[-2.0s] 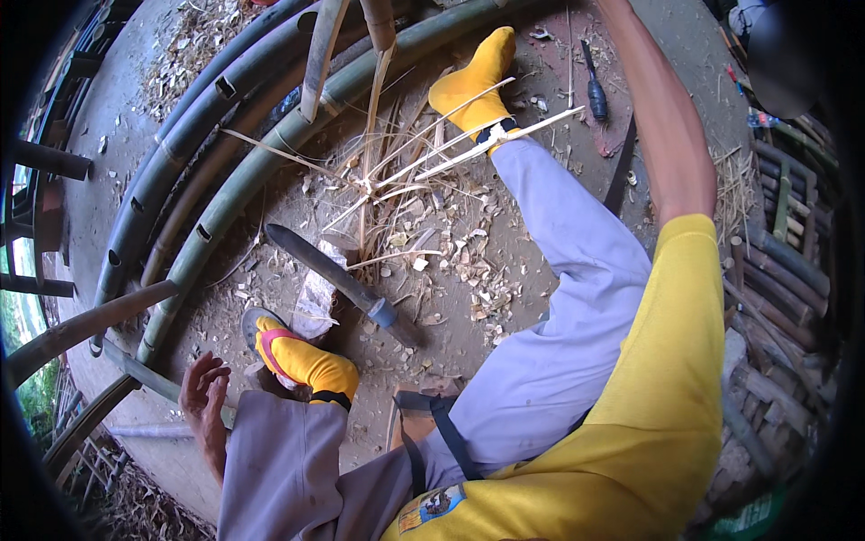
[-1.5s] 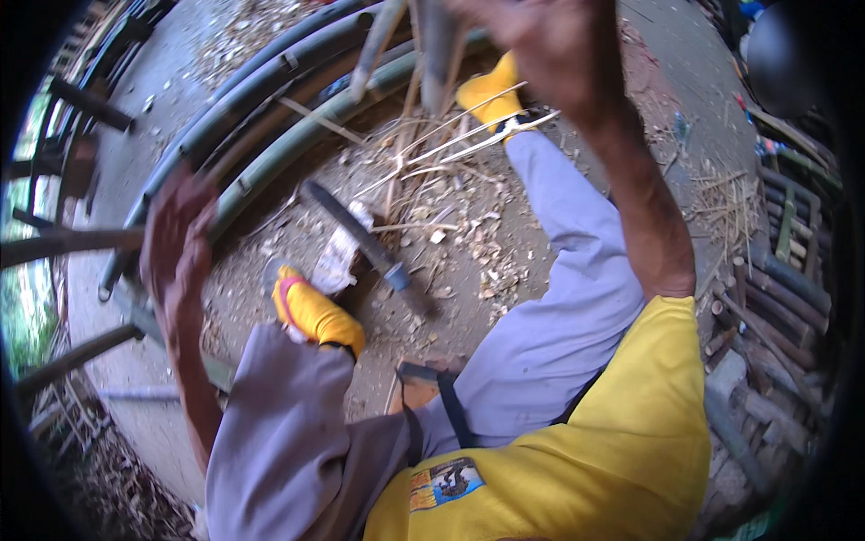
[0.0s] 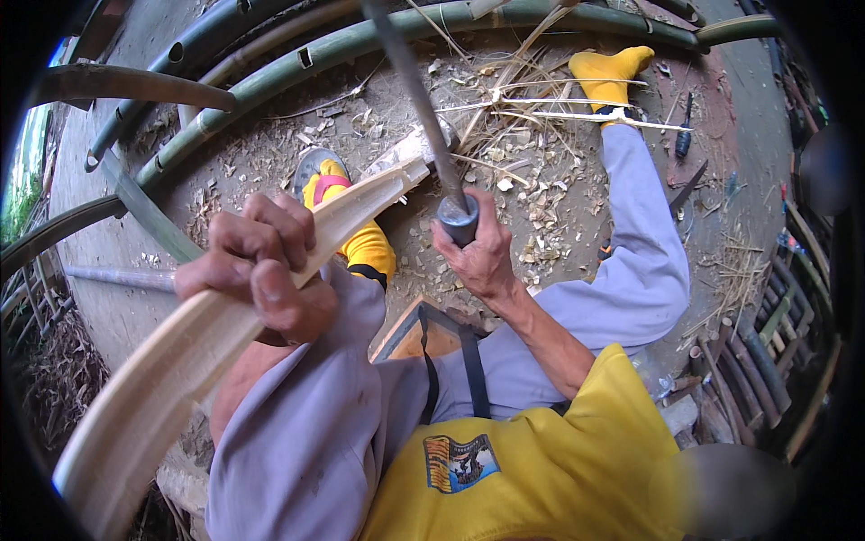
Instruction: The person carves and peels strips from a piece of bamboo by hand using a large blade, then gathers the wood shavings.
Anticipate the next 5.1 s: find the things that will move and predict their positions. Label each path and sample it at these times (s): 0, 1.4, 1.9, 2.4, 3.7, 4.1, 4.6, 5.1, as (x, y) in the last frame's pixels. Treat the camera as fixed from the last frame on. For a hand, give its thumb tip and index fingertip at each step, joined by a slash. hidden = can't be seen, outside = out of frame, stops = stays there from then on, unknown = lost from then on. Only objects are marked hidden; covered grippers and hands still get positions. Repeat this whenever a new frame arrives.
large machete blade: (426, 115) (407, 149) (405, 158) (419, 149) (449, 96) (427, 143) (445, 103) (425, 131)
brownish split bamboo slat: (223, 311) (171, 249) (169, 264) (203, 203) (239, 266) (238, 258) (237, 263) (222, 241)
left hand: (273, 274)/(238, 275) (228, 171)/(194, 198) (232, 192)/(187, 207) (300, 197)/(250, 156) (261, 267)/(238, 268) (260, 267)/(233, 252) (279, 259)/(240, 237) (272, 242)/(235, 223)
right hand: (437, 223)/(461, 196) (436, 212)/(453, 191) (444, 214)/(455, 195) (435, 210)/(454, 193) (440, 190)/(470, 166) (447, 203)/(461, 192) (436, 196)/(462, 176) (432, 199)/(452, 177)

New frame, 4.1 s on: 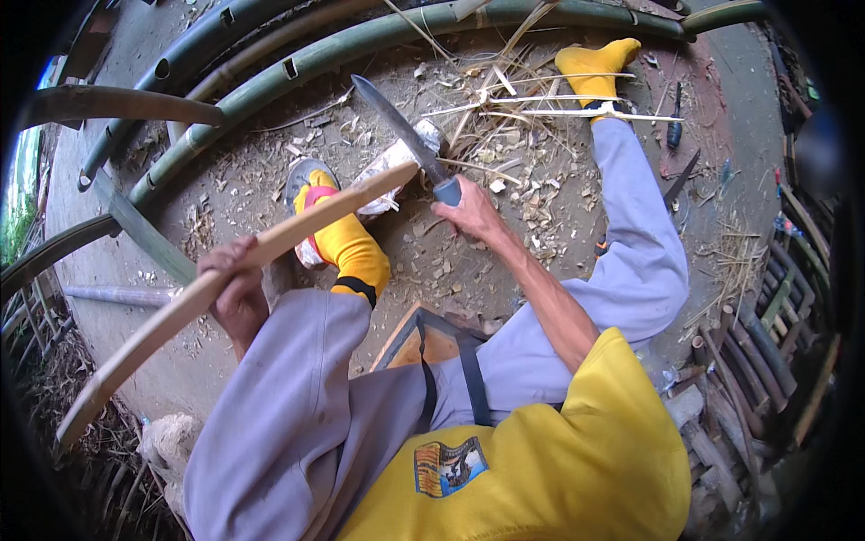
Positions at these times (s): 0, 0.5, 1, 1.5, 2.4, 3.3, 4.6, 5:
large machete blade: (415, 145) (429, 103) (411, 133) (412, 139) (402, 152) stops
brownish split bamboo slat: (230, 270) (228, 276) (212, 254) (210, 264) outside (680, 29) (685, 74) (754, 108)
left hand: (252, 279)/(225, 265) (271, 270)/(230, 250) (262, 253)/(224, 236) (250, 232)/(220, 223) (503, 210)/(542, 157) (320, 137)/(327, 121) outside outside
right hand: (438, 205)/(451, 192) (426, 198)/(451, 176) (422, 201)/(441, 178) (420, 203)/(435, 190) unknown

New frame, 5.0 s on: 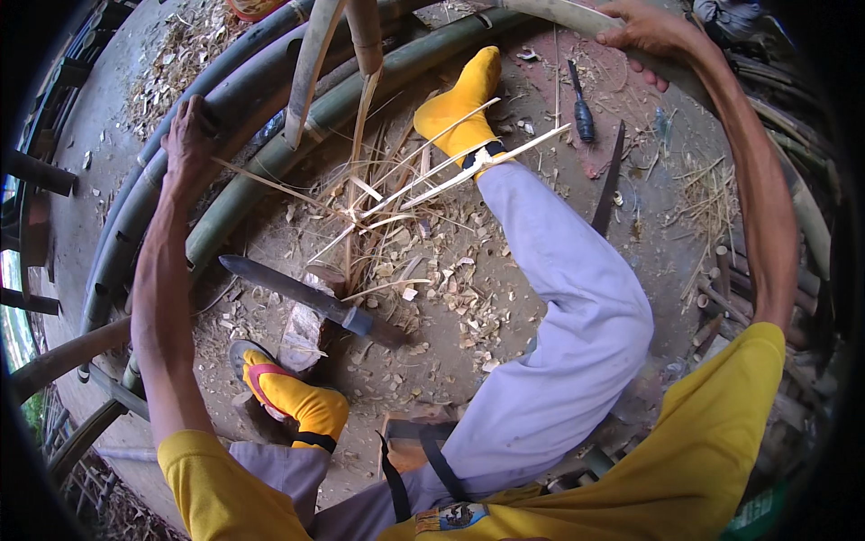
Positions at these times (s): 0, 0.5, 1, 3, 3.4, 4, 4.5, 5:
brownish split bamboo slat: (662, 57) (404, 4) hidden hidden hidden outside stops
bunch of long thin bamboo strips: (387, 200) (387, 200) (387, 200) (387, 200) (387, 200) (387, 200) (404, 197) (388, 178)
left hand: (207, 130)/(199, 105) (168, 197)/(171, 155) (162, 182)/(158, 156) (155, 186)/(156, 151) (163, 185)/(154, 154) (290, 212)/(278, 218) (362, 189)/(369, 173) (379, 174)/(359, 167)
right hand: (601, 44)/(595, 35) outside outside outside outside (441, 233)/(467, 219) (444, 186)/(450, 188) (385, 178)/(435, 164)

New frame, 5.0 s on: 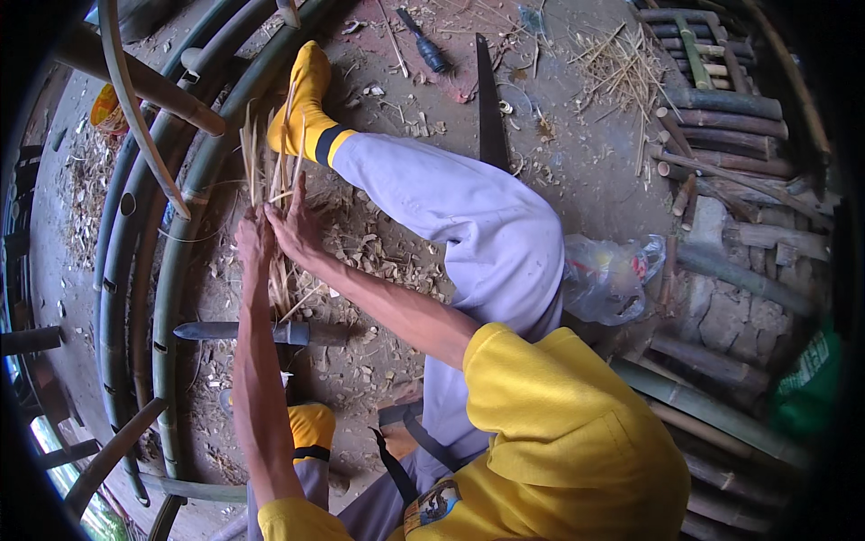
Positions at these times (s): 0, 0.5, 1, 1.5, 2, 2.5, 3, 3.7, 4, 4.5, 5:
large machete blade: (276, 333) (276, 333) (276, 333) (276, 333) (276, 333) (276, 333) (276, 333) (276, 333) (276, 333) (277, 303) (274, 297)
green split bamboo slat: (203, 491) (203, 491) (203, 491) (203, 491) (203, 491) (203, 491) (203, 491) (203, 491) (203, 491) (203, 491) (231, 517)
bunch of long thin bamboo strips: (273, 203) (262, 202) (319, 144) (501, 86) (631, 76) stops
small handful of bamboo shavings: hidden hidden (300, 276) (300, 276) (315, 263) (329, 275) (323, 267) (716, 75) hidden hidden hidden
left hand: (266, 203)/(253, 205) (261, 225)/(268, 222) (283, 164)/(268, 130) (316, 288)/(277, 253) (313, 282)/(305, 269) (323, 283)/(312, 282) (325, 285)/(329, 275) (178, 402)/(165, 372) (238, 497)/(225, 484) (321, 509)/(321, 514) (287, 463)/(279, 480)
right hand: (264, 206)/(304, 170) (252, 218)/(278, 177) (301, 100)/(312, 95) unknown

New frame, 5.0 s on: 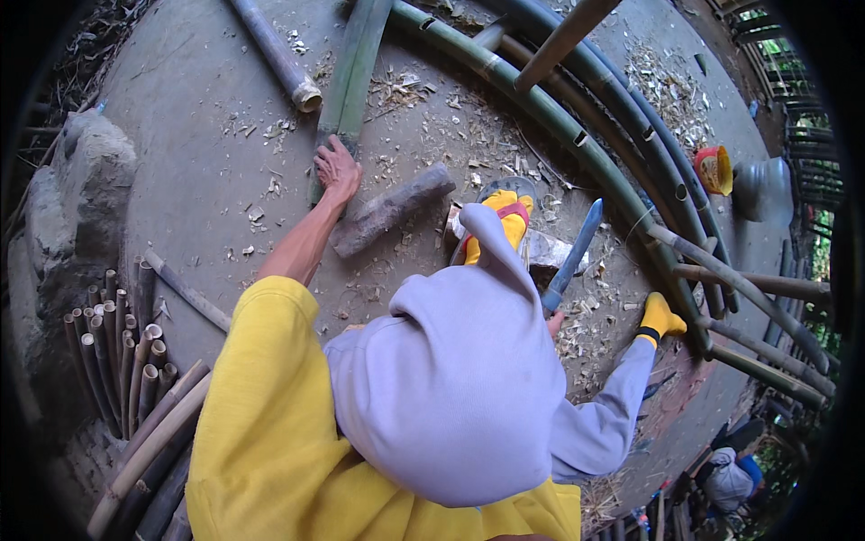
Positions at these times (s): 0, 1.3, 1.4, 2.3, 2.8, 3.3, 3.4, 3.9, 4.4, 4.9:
large machete blade: (569, 268) (553, 257) (564, 271) (552, 267) (552, 267) (557, 260) (563, 268) (563, 312) (565, 315) (548, 325)
green split bamboo slat: (351, 74) (479, 81) (476, 85) (544, 47) (505, 17) (616, 42) (640, 74) (693, 32) (688, 72) (697, 147)
left hand: (356, 167)/(333, 145) (379, 100)/(375, 100) (364, 83)/(361, 84) (407, 57)/(402, 38) (423, 9)/(420, 5) (664, 157)/(661, 147) (662, 188)/(660, 178) (787, 180)/(784, 174) (815, 243)/(812, 228) unknown
right hand: (529, 310)/(550, 308) (518, 304)/(536, 303) (530, 299)/(547, 296) (658, 177)/(669, 155) (663, 189)/(677, 173) (534, 299)/(553, 296) (536, 306)/(552, 300) (520, 355)/(534, 348) (534, 356)/(538, 351) (517, 350)/(516, 354)

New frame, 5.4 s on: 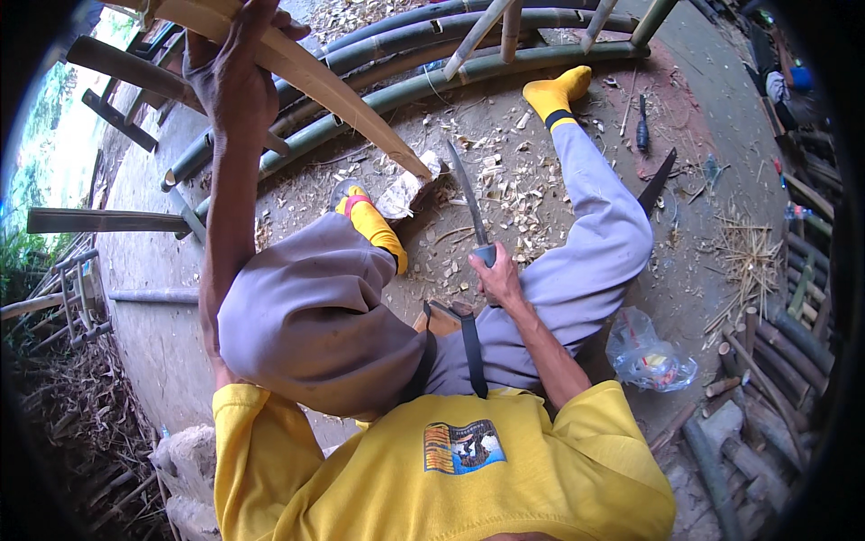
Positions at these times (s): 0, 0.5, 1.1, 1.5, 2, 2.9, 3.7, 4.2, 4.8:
large machete blade: (474, 212) (470, 213) (469, 212) (469, 212) (467, 209) (461, 215) (581, 127) outside (343, 104)
green split bamboo slat: (277, 51) (294, 41) (305, 40) (307, 39) (293, 45) (217, 109) (380, 124) (378, 20) (142, 127)
left hand: (250, 14)/(249, 3) (264, 0)/outside outside (280, 5)/outside (247, 27)/outside (156, 94)/(184, 49) (209, 184)/(222, 164) (320, 45)/outside (131, 60)/(114, 35)
right hand: (472, 256)/(484, 255) (469, 256)/(482, 254) (468, 256)/(481, 253) (468, 255)/(481, 254) (466, 256)/(480, 254) (461, 256)/(473, 254) (530, 108)/(552, 112) (415, 6)/outside (379, 226)/(397, 185)

